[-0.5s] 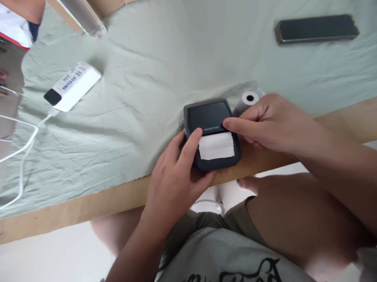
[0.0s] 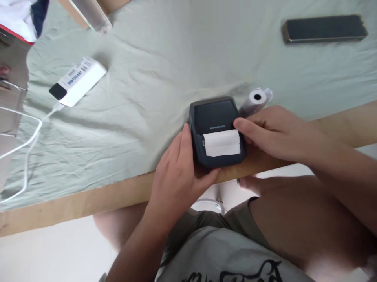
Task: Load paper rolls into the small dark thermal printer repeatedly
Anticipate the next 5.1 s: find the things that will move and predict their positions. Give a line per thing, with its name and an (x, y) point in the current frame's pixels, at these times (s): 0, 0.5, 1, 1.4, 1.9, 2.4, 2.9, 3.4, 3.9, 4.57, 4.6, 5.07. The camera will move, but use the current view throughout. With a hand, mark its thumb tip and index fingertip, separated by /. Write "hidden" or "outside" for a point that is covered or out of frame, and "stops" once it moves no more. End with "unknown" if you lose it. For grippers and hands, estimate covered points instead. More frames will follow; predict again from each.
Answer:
thin paper roll with wide black core: (221, 142) (221, 142) (221, 142) (221, 142) (213, 123) (309, 28) (284, 75) (289, 76) stops
thick paper roll with narrow core: (253, 102) (253, 102) (253, 102) (253, 102) (253, 102) (253, 102) (253, 102) (251, 103) (256, 87) (212, 111) (212, 111) (216, 129)
left hand: (214, 163)/(195, 120) (213, 163)/(199, 123) (209, 165)/(195, 120) (213, 165)/(195, 123) (209, 164)/(195, 123) (212, 164)/(192, 125) (211, 162)/(194, 124) (212, 163)/(194, 125) (211, 163)/(194, 123) (213, 164)/(197, 126) (213, 164)/(197, 126) (209, 164)/(212, 138)
right hand: (220, 122)/(254, 144) (224, 121)/(243, 140) (226, 129)/(255, 137) (230, 99)/(245, 98) (219, 117)/(215, 119) (304, 18)/(278, 46) (266, 89)/(280, 69) (242, 116)/(235, 90) (249, 104)/(248, 61) (219, 108)/(216, 113) (219, 108)/(216, 113) (231, 123)/(225, 127)

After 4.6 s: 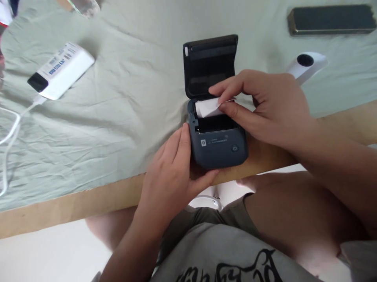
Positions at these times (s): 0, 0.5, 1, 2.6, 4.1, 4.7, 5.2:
thick paper roll with narrow core: (213, 107) (218, 127) (220, 143) (220, 142) (284, 43) (259, 99) (255, 98)
left hand: (213, 164)/(196, 124) (209, 165)/(212, 137) (206, 165)/(211, 151) (214, 163)/(203, 129) (219, 166)/(195, 123) stops
right hand: (221, 104)/(217, 110) (235, 121)/(227, 126) (256, 86)/(237, 71) (229, 130)/(213, 87) (246, 51)/(226, 54) (239, 111)/(241, 88) (273, 81)/(284, 50)

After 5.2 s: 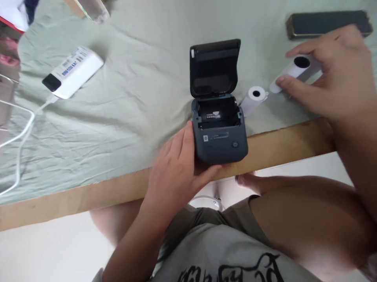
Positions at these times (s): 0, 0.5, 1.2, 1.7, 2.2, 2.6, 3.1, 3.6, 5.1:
thin paper roll with wide black core: (292, 74) (265, 87) (215, 113) (220, 124) (222, 137) stops
left hand: (219, 161)/(195, 121) (217, 161)/(196, 119) (223, 164)/(196, 119) (213, 163)/(216, 139) (211, 162)/(213, 139) (217, 162)/(207, 122) (217, 161)/(210, 120) (217, 159)/(210, 116) (213, 161)/(194, 118)

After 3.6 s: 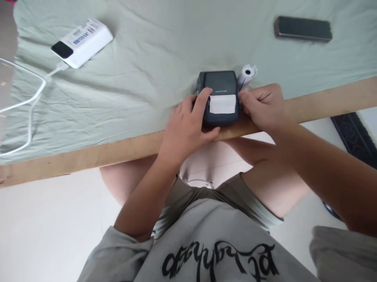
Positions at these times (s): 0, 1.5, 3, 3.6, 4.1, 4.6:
small dark thermal printer: (219, 99) (216, 98) (205, 105) (203, 107) (202, 102) (205, 108)
left hand: (213, 129)/(210, 91) (210, 131)/(196, 94) (197, 137)/(192, 90) (202, 135)/(199, 96) (190, 123)/(187, 78) (169, 79)/(166, 105)
right hand: (229, 92)/(252, 112) (228, 93)/(248, 106) (222, 103)/(229, 114) (220, 104)/(232, 114) (222, 101)/(233, 115) (223, 101)/(230, 115)

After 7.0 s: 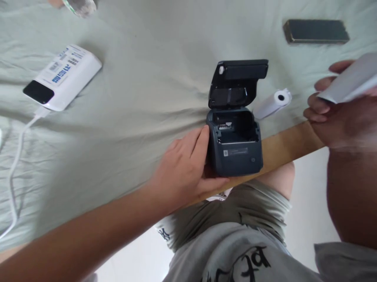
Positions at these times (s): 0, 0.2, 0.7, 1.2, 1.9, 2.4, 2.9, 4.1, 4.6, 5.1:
thin paper roll with wide black core: (350, 82) (351, 79) (306, 91) (311, 88) stops
thick paper roll with narrow core: (272, 104) (272, 104) (272, 104) (272, 104) (245, 122) (234, 134) (237, 139) (241, 150) stops
left hand: (242, 177)/(216, 127) (238, 176)/(217, 126) (238, 175)/(216, 126) (240, 176)/(216, 127) (228, 174)/(215, 126) (232, 174)/(235, 141) (226, 173)/(232, 161) (230, 172)/(215, 126) (239, 174)/(216, 123) (228, 171)/(212, 123)
right hand: (345, 68)/(330, 85) (314, 79)/(328, 92) (291, 98)/(321, 73) (255, 115)/(259, 90) (243, 126)/(241, 121) (241, 147)/(237, 152) (272, 117)/(279, 68) (256, 117)/(244, 102) unknown

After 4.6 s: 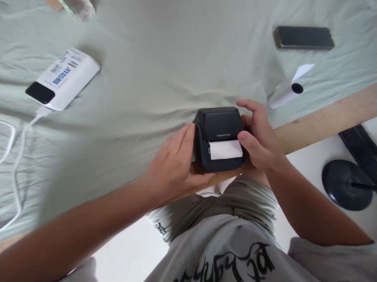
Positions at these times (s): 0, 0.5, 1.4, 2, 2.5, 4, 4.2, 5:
thin paper roll with wide black core: (286, 95) (286, 95) (286, 95) (286, 95) (279, 103) (280, 106) (280, 106) (218, 123)
thick paper roll with narrow core: (225, 148) (225, 148) (270, 114) (254, 109) (254, 109) (254, 109) (254, 109) hidden
left hand: (225, 171)/(205, 124) (216, 169)/(202, 124) (212, 167)/(201, 125) (209, 167)/(204, 125) (209, 166)/(203, 124) (209, 169)/(202, 124) (211, 168)/(202, 125) (214, 171)/(203, 124)

